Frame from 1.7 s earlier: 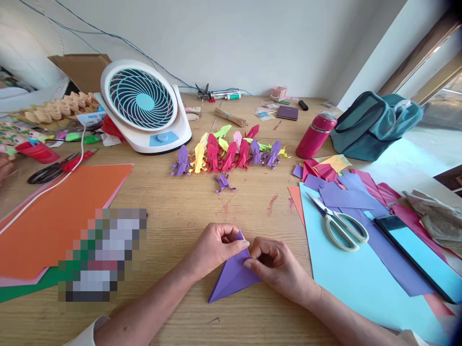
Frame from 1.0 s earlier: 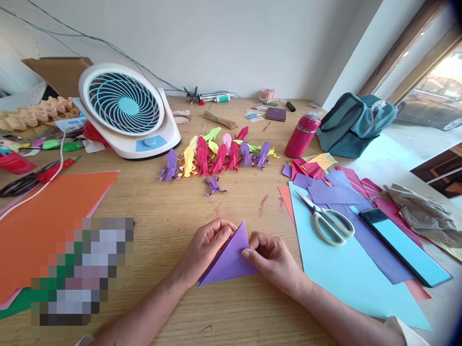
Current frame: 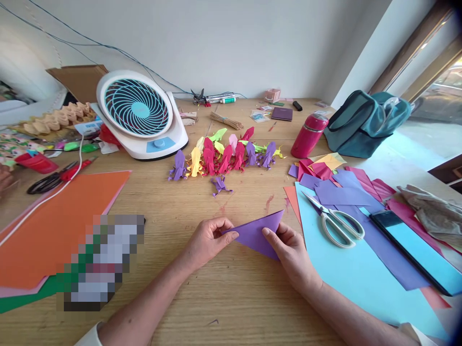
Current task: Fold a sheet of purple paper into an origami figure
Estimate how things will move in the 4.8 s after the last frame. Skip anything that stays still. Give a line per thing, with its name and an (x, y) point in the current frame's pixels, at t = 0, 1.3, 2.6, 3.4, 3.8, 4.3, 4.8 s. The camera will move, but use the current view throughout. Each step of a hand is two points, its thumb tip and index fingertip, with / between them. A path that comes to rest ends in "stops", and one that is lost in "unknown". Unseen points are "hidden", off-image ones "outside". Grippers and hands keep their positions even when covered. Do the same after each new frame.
folded purple paper: (258, 235) (251, 232) (250, 236) (249, 237) (250, 237) (245, 229) (239, 217)
left hand: (241, 234)/(233, 242) (213, 208)/(223, 220) (228, 219)/(223, 229) (227, 217)/(221, 230) (231, 220)/(226, 229) (232, 223)/(228, 233) (226, 214)/(218, 226)
right hand: (263, 230)/(260, 233) (260, 230)/(266, 248) (253, 237)/(266, 256) (249, 246)/(257, 248) (252, 242)/(258, 248) (250, 242)/(257, 252) (254, 236)/(259, 254)

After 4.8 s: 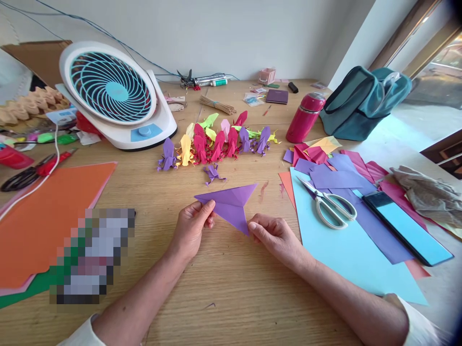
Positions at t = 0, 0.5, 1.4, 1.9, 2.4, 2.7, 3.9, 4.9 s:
folded purple paper: (232, 205) (232, 204) (237, 219) (231, 231) (230, 237) (229, 241) (229, 240) (232, 226)
left hand: (218, 203)/(211, 215) (230, 214)/(223, 224) (237, 226)/(234, 229) (238, 227)/(232, 236) (227, 210)/(219, 223) (228, 212)/(219, 224) (223, 207)/(217, 221) (225, 212)/(228, 222)
right hand: (247, 223)/(253, 240) (245, 227)/(255, 241) (252, 217)/(259, 227) (244, 235)/(251, 239) (243, 238)/(253, 245) (242, 241)/(251, 249) (240, 242)/(253, 249) (247, 226)/(253, 241)

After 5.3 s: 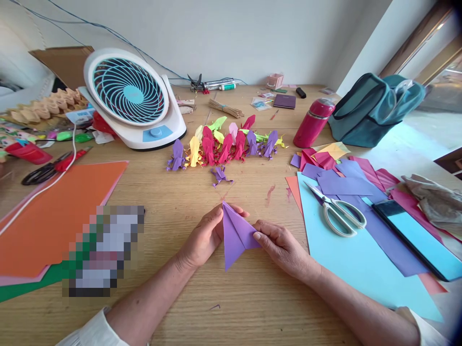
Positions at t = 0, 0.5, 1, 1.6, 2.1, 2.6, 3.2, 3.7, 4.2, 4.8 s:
left hand: (225, 208)/(240, 212) (232, 209)/(235, 204) (224, 218)/(229, 215) (232, 234)/(241, 229) (236, 232)/(241, 229) (232, 231)/(237, 235) (232, 234)/(238, 235) (236, 233)/(238, 238) (241, 234)/(239, 237) (235, 235)/(235, 241)
right hand: (253, 232)/(255, 245) (252, 234)/(249, 242) (252, 243)/(244, 229) (262, 256)/(247, 251) (256, 248)/(246, 235) (255, 246)/(249, 242) (252, 251)/(241, 250) (256, 244)/(248, 238) (254, 245)/(246, 237) (252, 247)/(247, 238)

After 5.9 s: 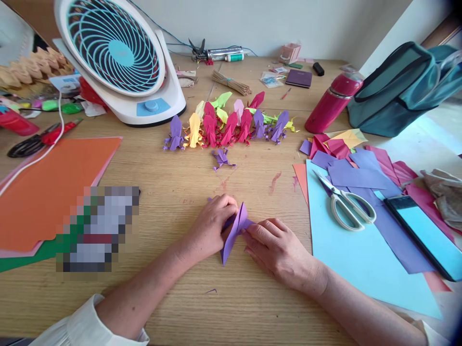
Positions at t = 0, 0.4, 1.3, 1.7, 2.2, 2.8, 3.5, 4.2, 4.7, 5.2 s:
folded purple paper: (237, 229) (238, 229) (243, 237) (244, 235) (246, 232) (243, 229) (244, 228) (243, 232) stops
left hand: (235, 225)/(236, 228) (234, 223)/(239, 224) (248, 228)/(245, 224) (243, 242)/(251, 223) (249, 246)/(250, 219) (241, 245)/(247, 218) (241, 245)/(247, 218) (244, 249)/(247, 218) (252, 239)/(251, 206) (246, 231)/(237, 196)
right hand: (251, 244)/(243, 240) (247, 250)/(239, 248) (263, 248)/(251, 242) (263, 239)/(253, 227) (256, 245)/(246, 222) (253, 249)/(247, 219) (251, 250)/(247, 219) (248, 249)/(246, 220) (252, 249)/(249, 221) (253, 249)/(248, 221)

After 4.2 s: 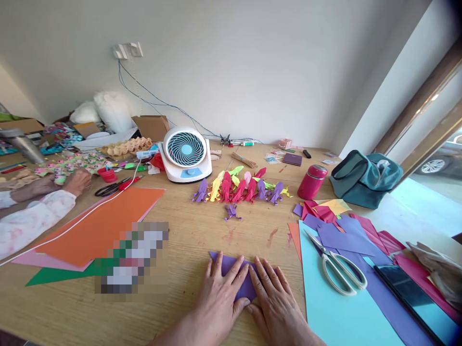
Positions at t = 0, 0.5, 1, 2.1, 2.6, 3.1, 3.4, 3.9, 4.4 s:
folded purple paper: (244, 279) (244, 276) (242, 279) (247, 287) (245, 290) (258, 282) (264, 273) (257, 256) (253, 250)
left hand: (244, 297)/(249, 265) (251, 284)/(252, 252) (247, 276)/(242, 242) (238, 273)/(233, 264) (244, 275)/(244, 274) (255, 268)/(255, 273) (254, 258)/(262, 256) (246, 246)/(255, 238) (245, 235)/(250, 230)
right hand: (247, 300)/(247, 266) (251, 299)/(249, 265) (252, 299)/(249, 265) (269, 274)/(263, 259) (267, 273)/(263, 263) (275, 262)/(277, 247) (266, 268)/(267, 253) (250, 265)/(256, 270) (245, 268)/(252, 282)

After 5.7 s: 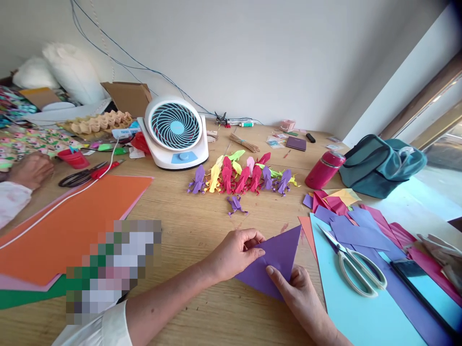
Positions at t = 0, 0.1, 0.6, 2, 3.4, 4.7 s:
folded purple paper: (271, 265) (270, 266) (271, 266) (254, 270) (254, 271) (251, 275)
left hand: (266, 253)/(268, 254) (266, 254)/(269, 253) (263, 256)/(274, 249) (248, 250)/(260, 250) (243, 260)/(249, 260) (251, 276)/(251, 263)
right hand: (264, 272)/(274, 286) (263, 273)/(269, 284) (262, 273)/(268, 284) (277, 256)/(274, 254) (272, 258)/(279, 239) (269, 274)/(257, 269)

